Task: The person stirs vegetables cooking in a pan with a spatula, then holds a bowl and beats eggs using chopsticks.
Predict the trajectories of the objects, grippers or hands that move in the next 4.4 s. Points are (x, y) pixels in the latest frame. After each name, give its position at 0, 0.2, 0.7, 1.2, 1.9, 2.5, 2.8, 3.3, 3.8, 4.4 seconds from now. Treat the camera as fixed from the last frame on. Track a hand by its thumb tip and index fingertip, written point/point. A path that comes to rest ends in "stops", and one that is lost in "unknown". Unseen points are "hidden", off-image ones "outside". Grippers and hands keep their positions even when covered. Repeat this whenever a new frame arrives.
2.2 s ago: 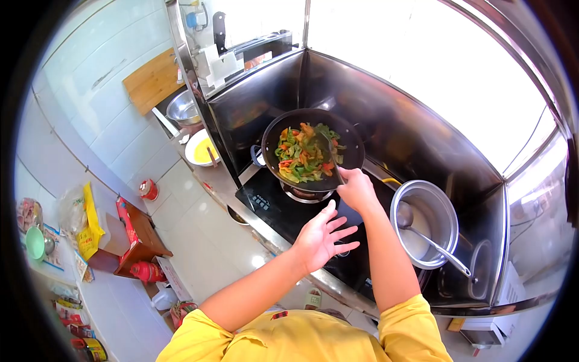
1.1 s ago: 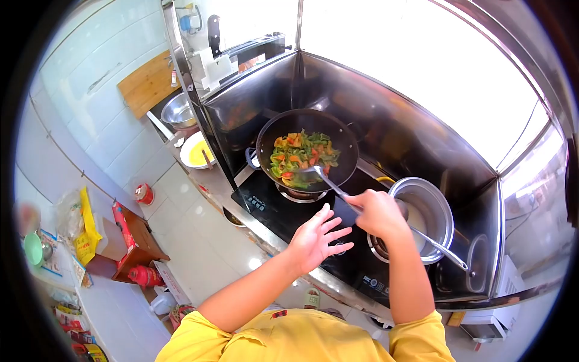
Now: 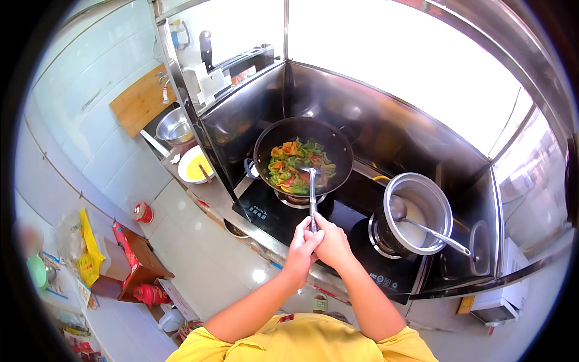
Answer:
metal spatula with dark handle: (313, 192) (310, 191) (302, 193) (301, 195) (318, 201) (314, 195) (319, 191) (312, 190) (320, 176) (318, 173)
left hand: (320, 230)/(311, 219) (315, 231)/(307, 220) (292, 233)/(299, 222) (297, 244)/(300, 228) (302, 240)/(296, 234) (319, 247)/(312, 240) (320, 221)/(331, 222) (300, 216)/(319, 219) (302, 215)/(309, 215) (322, 215)/(326, 213)
right hand: (304, 234)/(314, 214) (302, 231)/(314, 212) (295, 225)/(305, 211) (297, 237)/(301, 222) (319, 253)/(314, 237) (308, 229)/(312, 231) (340, 224)/(345, 215) (322, 219)/(326, 215) (331, 211)/(333, 198) (327, 194)/(325, 194)

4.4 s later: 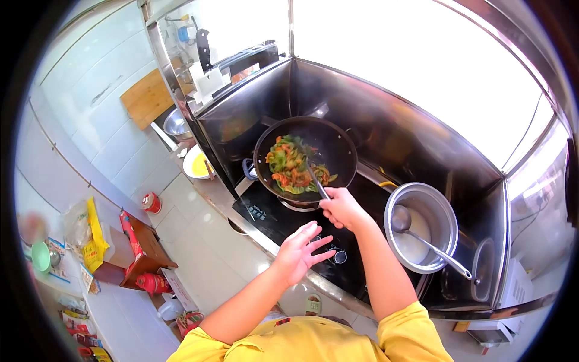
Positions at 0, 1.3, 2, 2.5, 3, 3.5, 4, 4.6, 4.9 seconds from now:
metal spatula with dark handle: (315, 179) (290, 184) (343, 184) (331, 164) (291, 173) (309, 182) (312, 185) (324, 176) (316, 189)
left hand: (312, 226)/(319, 223) (279, 223)/(284, 208) (323, 231)/(318, 214) (320, 220)/(312, 205) (312, 223)/(307, 209) (314, 229)/(311, 218) stops
right hand: (323, 202)/(321, 201) (305, 226)/(306, 208) (349, 214)/(351, 212) (346, 192)/(342, 179) (319, 206)/(310, 185) (320, 215)/(319, 197) (329, 221)/(326, 202) (344, 217)/(342, 195) (332, 229)/(329, 208)

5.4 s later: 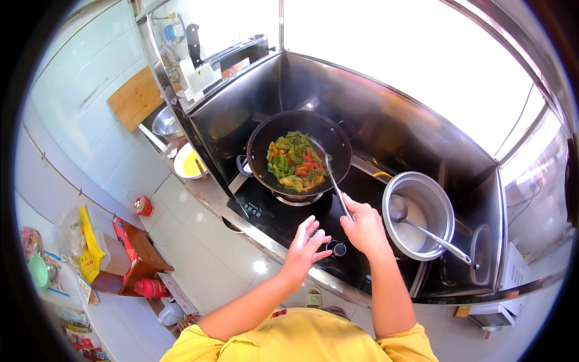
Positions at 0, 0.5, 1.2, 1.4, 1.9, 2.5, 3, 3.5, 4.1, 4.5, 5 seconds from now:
metal spatula with dark handle: (332, 178) (315, 187) (320, 191) (318, 196) (346, 176) (313, 193) (340, 176) (303, 172) (326, 178) (322, 166) (315, 184)
right hand: (345, 218)/(345, 195) (334, 234)/(331, 211) (336, 231)/(334, 210) (343, 234)/(336, 213) (362, 199)/(360, 198) (350, 227)/(341, 215) (356, 207)/(352, 204) (322, 204)/(319, 183) (337, 206)/(335, 189) (328, 187)/(331, 175) (350, 223)/(338, 206)

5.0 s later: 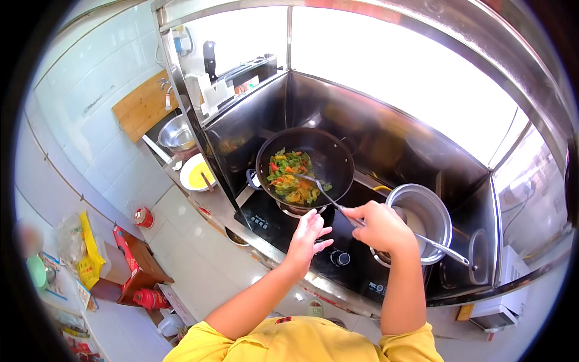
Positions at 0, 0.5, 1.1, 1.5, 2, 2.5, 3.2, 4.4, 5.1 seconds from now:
metal spatula with dark handle: (326, 195) (353, 188) (318, 192) (318, 194) (328, 176) (328, 191) (284, 188) (326, 198) (291, 181)
left hand: (320, 217)/(316, 211) (322, 221)/(320, 214) (319, 222)/(317, 215) (321, 226)/(319, 220) (315, 227)/(312, 221) (328, 225)/(322, 216) (292, 219)/(292, 205) (314, 229)/(312, 207) (304, 228)/(302, 208)
right hand: (358, 229)/(346, 215) (360, 210)/(356, 201) (346, 224)/(334, 207) (339, 220)/(332, 208) (340, 197)/(341, 184) (364, 228)/(346, 205) (301, 224)/(298, 206) (343, 213)/(342, 206) (307, 213)/(305, 198)

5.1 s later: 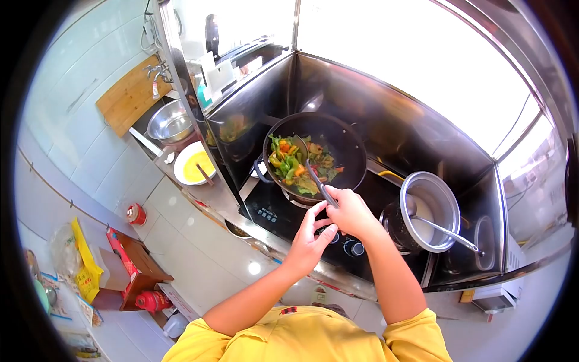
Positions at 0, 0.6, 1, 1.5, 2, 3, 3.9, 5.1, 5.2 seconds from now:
metal spatula with dark handle: (313, 175) (329, 187) (355, 158) (329, 182) (352, 188) (351, 172) (341, 189) (367, 187) (360, 182)
left hand: (336, 227)/(327, 204) (344, 227)/(334, 206) (346, 216)/(335, 199) (356, 223)/(347, 204) (381, 237)/(371, 205) (369, 212)/(357, 192) (368, 222)/(358, 199) (385, 232)/(369, 211) (386, 234)/(369, 213)
right hand: (334, 209)/(328, 192) (361, 221)/(345, 202) (366, 183)/(360, 165) (364, 217)/(359, 205) (371, 215)/(371, 210) (363, 181)/(356, 180) (367, 219)/(367, 212) (385, 222)/(377, 206) (375, 217)/(368, 199)

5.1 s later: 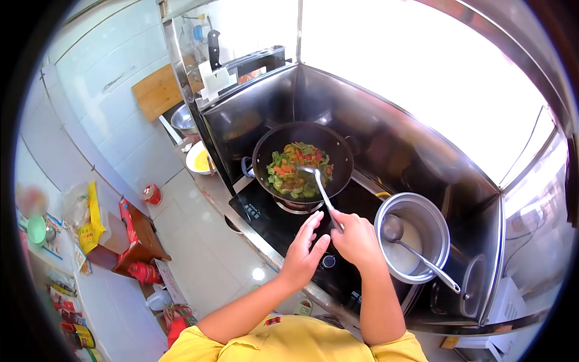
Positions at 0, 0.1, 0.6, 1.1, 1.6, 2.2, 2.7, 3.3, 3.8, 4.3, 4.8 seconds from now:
metal spatula with dark handle: (322, 190) (321, 186) (304, 197) (291, 209) (306, 211) (295, 210) (271, 210) (271, 204) (274, 185) (273, 168) (274, 168)
left hand: (327, 237)/(320, 214) (328, 239)/(320, 216) (313, 260)/(311, 234) (288, 266)/(288, 241) (327, 281)/(309, 237) (305, 275)/(294, 226) (269, 274)/(277, 227) (274, 266)/(283, 224) (278, 245)/(284, 204) (280, 237)/(288, 194) (284, 233)/(286, 191)
right hand: (336, 230)/(333, 213) (330, 224)/(328, 205) (309, 246)/(311, 223) (279, 251)/(291, 227) (303, 247)/(303, 225) (287, 243)/(281, 240) (268, 241)/(263, 246) (273, 235)/(267, 237) (275, 213)/(268, 216) (278, 201)/(272, 204) (278, 199)/(273, 202)

